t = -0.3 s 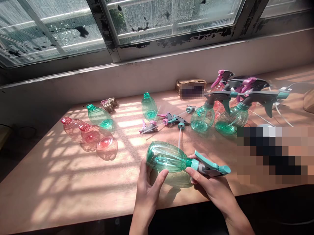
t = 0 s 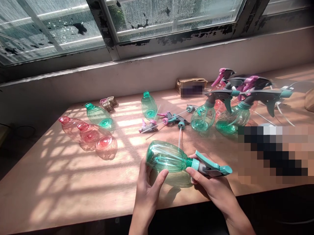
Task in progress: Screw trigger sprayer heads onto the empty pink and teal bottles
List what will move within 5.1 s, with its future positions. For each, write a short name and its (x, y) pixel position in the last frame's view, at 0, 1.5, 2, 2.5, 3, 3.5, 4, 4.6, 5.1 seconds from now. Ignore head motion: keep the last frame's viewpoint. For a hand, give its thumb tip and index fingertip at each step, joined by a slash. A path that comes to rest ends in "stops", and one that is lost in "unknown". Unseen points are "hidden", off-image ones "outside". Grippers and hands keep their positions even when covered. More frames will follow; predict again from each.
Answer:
right hand: (186, 167)/(189, 160) (186, 167)/(188, 159) (189, 164)/(190, 160) (188, 166)/(188, 163) (188, 166)/(186, 162) (184, 171)/(184, 165) (185, 169)/(185, 160) stops

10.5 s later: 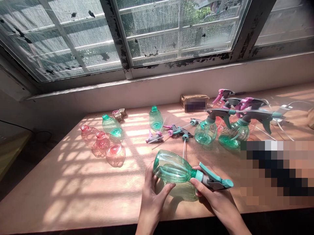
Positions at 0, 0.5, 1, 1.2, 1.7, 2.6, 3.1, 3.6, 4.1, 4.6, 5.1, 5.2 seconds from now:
right hand: (191, 177)/(192, 178) (192, 178)/(193, 174) (193, 176)/(193, 172) (191, 178)/(191, 174) (191, 178)/(192, 171) (192, 180)/(193, 181) (193, 178)/(193, 179) (192, 181)/(195, 195) (192, 180)/(195, 191) (189, 182)/(193, 187) (190, 180)/(193, 186) (190, 180)/(192, 183)

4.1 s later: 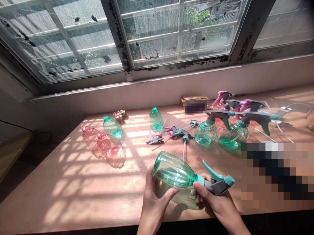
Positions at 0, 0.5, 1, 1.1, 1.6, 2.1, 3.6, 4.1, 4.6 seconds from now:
right hand: (192, 182)/(195, 192) (189, 183)/(194, 189) (190, 181)/(193, 187) (190, 181)/(192, 184) (189, 181)/(195, 187) (190, 181)/(194, 185) (190, 181)/(197, 188) (191, 180)/(195, 183) (190, 181)/(195, 183)

